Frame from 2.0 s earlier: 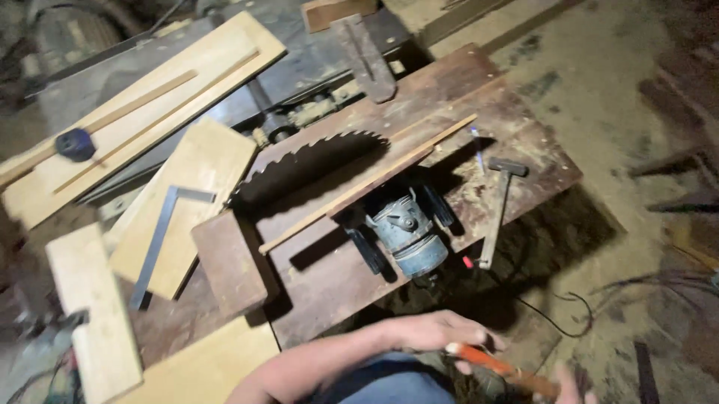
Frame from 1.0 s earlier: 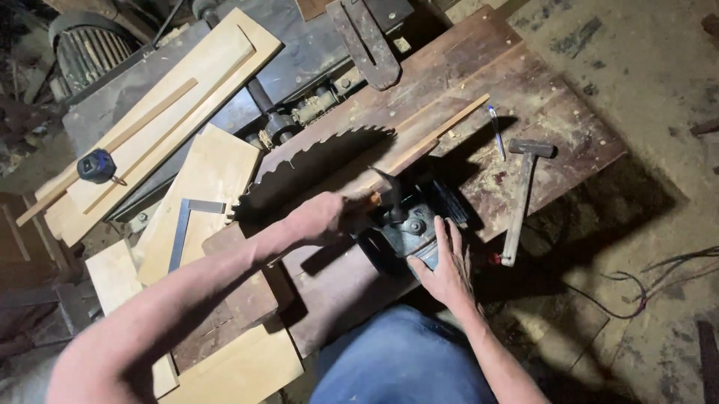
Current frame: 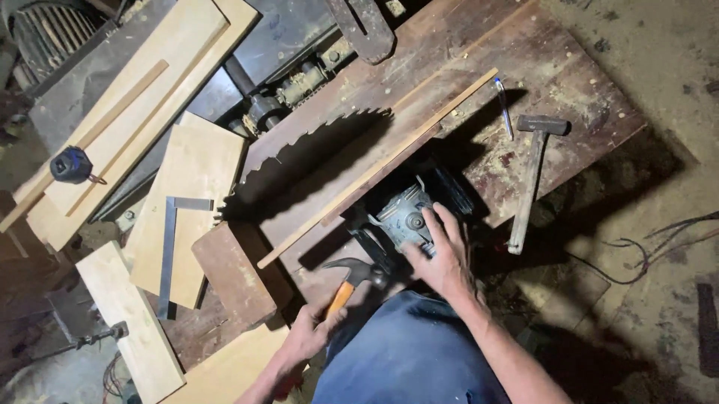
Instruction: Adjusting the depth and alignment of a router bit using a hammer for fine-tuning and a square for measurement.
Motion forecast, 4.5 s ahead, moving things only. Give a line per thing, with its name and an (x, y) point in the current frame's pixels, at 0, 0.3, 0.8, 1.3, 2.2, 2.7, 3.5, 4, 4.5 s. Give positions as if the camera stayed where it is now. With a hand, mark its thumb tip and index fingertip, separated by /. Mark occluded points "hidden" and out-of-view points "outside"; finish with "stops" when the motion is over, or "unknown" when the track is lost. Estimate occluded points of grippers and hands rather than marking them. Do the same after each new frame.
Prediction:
orange-handled claw hammer: (334, 309) (312, 321) (308, 301) (305, 289) (237, 248) (237, 248) (296, 281) (322, 327) (334, 328)
left hand: (345, 311)/(345, 287) (333, 303)/(327, 283) (330, 289)/(320, 272) (332, 289)/(323, 273) (305, 244)/(307, 216) (311, 242)/(311, 222) (337, 299)/(336, 289) (386, 327)/(385, 326) (394, 321)/(390, 321)
right hand: (407, 244)/(425, 209) (426, 232)/(423, 211) (428, 236)/(446, 205) (402, 257)/(440, 200) (401, 255)/(435, 205) (415, 235)/(438, 197) (421, 235)/(438, 198) stops

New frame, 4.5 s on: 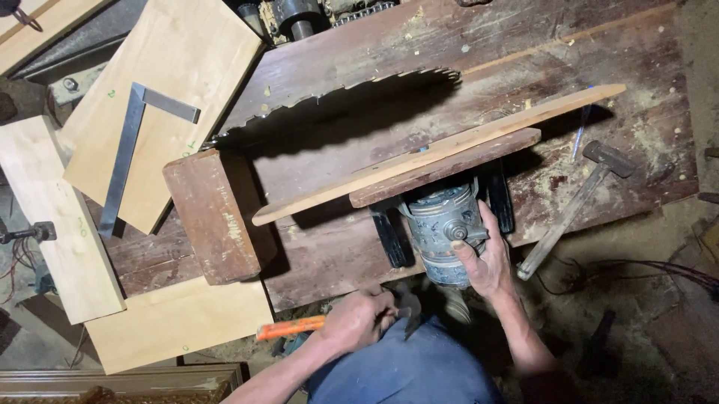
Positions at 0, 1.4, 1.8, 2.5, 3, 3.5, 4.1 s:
orange-handled claw hammer: (335, 322) (306, 292) (315, 251) (312, 267) stops
left hand: (388, 315)/(384, 314) (353, 265)/(348, 266) (336, 249)/(329, 249) (420, 260)/(405, 232) (423, 271)/(416, 250) (427, 275)/(410, 242) (420, 279)/(413, 242)
right hand: (458, 244)/(483, 200) (450, 241)/(479, 198) (456, 236)/(480, 198) (462, 229)/(485, 196) (473, 230)/(487, 199) (476, 231)/(485, 199) (492, 234)/(500, 214)

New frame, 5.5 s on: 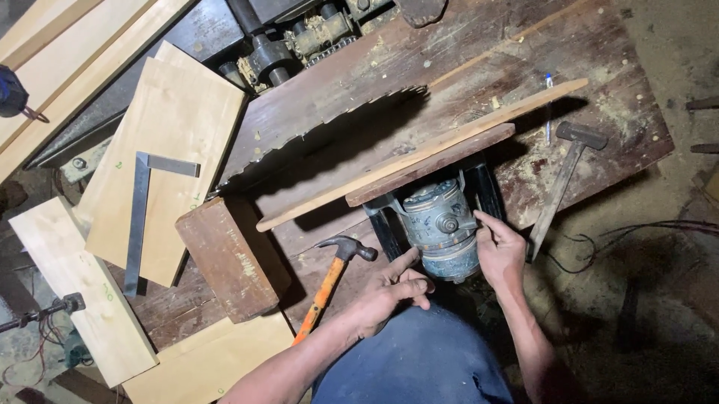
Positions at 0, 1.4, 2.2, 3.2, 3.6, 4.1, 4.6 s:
left hand: (424, 284)/(420, 251) (405, 252)/(390, 241) (409, 251)/(400, 251) (413, 250)/(405, 249) (413, 252)/(405, 251) (301, 218)/(312, 202) (294, 262)/(321, 240)
right hand: (484, 231)/(478, 212) (430, 244)/(464, 248) (432, 245)/(462, 189) (418, 237)/(439, 204) (415, 232)/(441, 206) (478, 132)/(479, 130) (554, 219)/(544, 171)

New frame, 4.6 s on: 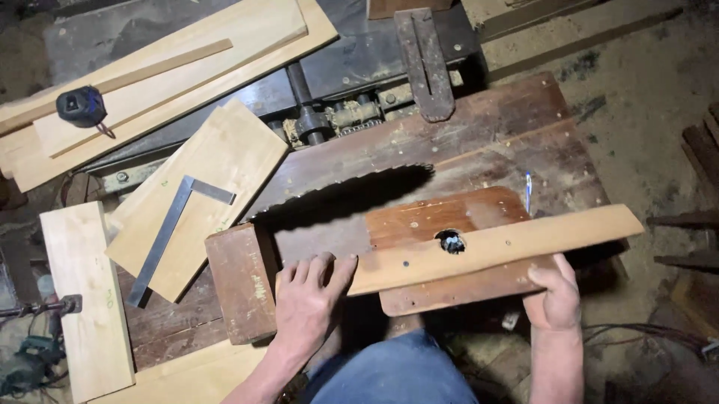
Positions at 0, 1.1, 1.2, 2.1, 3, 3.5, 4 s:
router with wooden base and fence: (452, 252) (441, 299) (430, 311) (463, 359) (469, 363) (470, 358) (491, 337)
left hand: (323, 273)/(350, 257) (342, 372)/(348, 346) (352, 403)/(344, 361) outside outside outside (477, 384)/(440, 381)
right hand: (533, 272)/(526, 235) (517, 275)/(518, 259) (502, 290)/(515, 300) (558, 377)/(562, 358) outside/(559, 389) outside outside/(559, 391)

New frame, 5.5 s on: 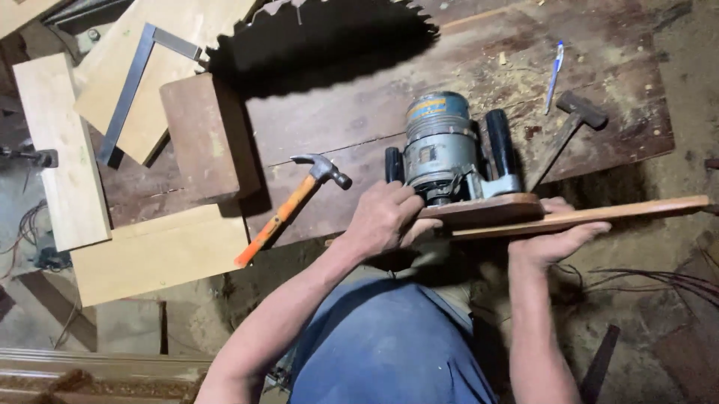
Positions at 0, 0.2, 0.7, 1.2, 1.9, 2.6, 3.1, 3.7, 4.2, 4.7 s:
router with wooden base and fence: (443, 163) (442, 166) (448, 168) (455, 152) (418, 155) (405, 164) (404, 164) (404, 163) (409, 162) (418, 150)
left hand: (441, 219)/(408, 217) (438, 231)/(413, 222) (389, 247)/(387, 210) (374, 215)/(377, 197) (316, 168)/(310, 160) (317, 164)/(305, 150) (318, 152)/(319, 143) (313, 156)/(309, 148) (313, 158)/(307, 149) (328, 161)/(319, 143)
right hand: (605, 233)/(556, 221) (597, 245)/(537, 224) (606, 242)/(543, 228) (588, 235)/(578, 224) (447, 266)/(440, 253) (413, 275)/(417, 264) (421, 305)/(426, 293) (428, 384)/(435, 369) unknown

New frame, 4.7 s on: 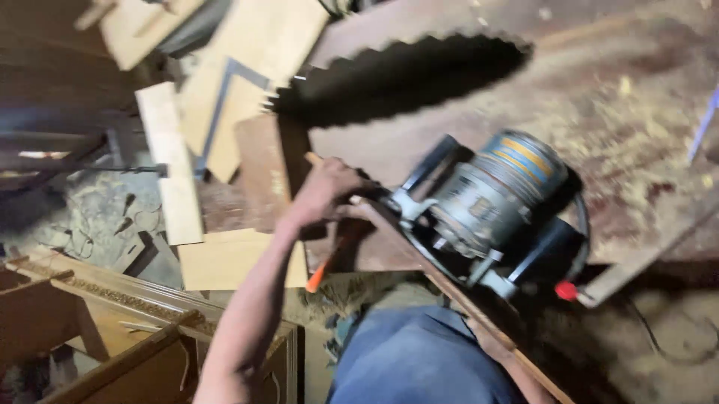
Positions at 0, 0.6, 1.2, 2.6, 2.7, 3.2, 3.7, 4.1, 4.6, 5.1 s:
router with wooden base and fence: (477, 208) (505, 203) (480, 203) (472, 220) stops
metal try square: (219, 103) (228, 97) (153, 211) (357, 356) (357, 354) (356, 350) stops
left hand: (370, 217)/(364, 192) (217, 157)/(212, 149) (179, 213)/(170, 222) (394, 321)/(395, 311) stops

